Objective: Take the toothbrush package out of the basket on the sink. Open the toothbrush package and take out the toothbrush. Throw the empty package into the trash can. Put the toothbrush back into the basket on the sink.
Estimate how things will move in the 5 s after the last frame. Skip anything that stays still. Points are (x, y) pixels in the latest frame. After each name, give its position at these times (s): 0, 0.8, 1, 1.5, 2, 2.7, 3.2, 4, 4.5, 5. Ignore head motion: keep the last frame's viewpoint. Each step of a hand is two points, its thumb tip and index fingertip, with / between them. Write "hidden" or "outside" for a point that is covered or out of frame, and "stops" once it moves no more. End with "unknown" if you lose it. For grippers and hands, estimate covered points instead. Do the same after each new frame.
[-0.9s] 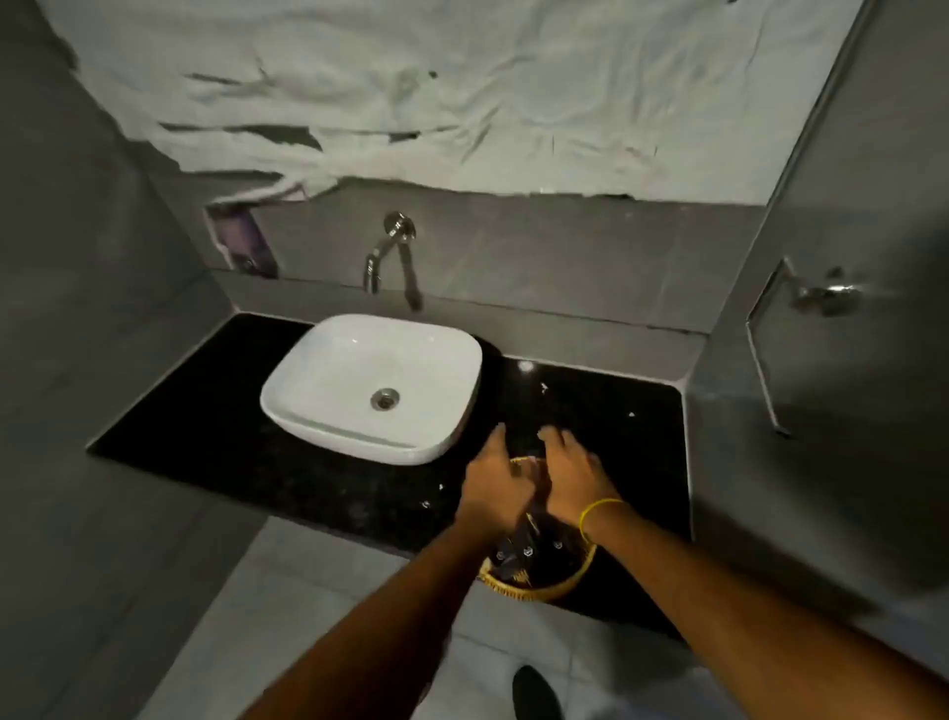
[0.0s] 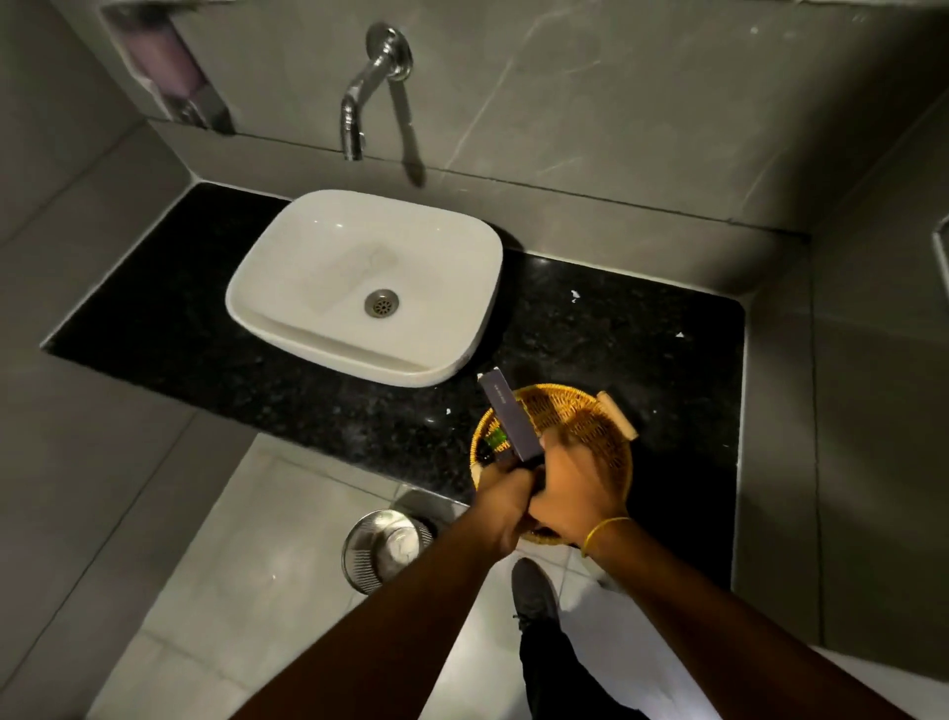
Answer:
long dark toothbrush box: (513, 422) (361, 614) (365, 619) (373, 584) (352, 538) (282, 632) (364, 620) (395, 555) stops
white toothbrush: hidden hidden hidden hidden hidden (344, 638) (381, 603) (417, 608) (501, 468) (572, 460)
small red and white toothpaste tube: hidden hidden hidden hidden hidden (369, 612) (409, 576) (414, 564) (535, 410) (585, 467)
left hand: (541, 480)/(548, 462) outside outside outside outside outside (293, 718)/(299, 706) (403, 659)/(414, 657) (506, 484)/(503, 484) (576, 458)/(569, 466)
right hand: (533, 491)/(538, 452) (243, 653)/(230, 659) (250, 641)/(219, 665) (322, 595)/(306, 613) (352, 590)/(333, 610) (382, 616)/(370, 602) (412, 587)/(414, 579) (424, 571)/(408, 566) (552, 424)/(533, 408) (566, 434)/(570, 437)

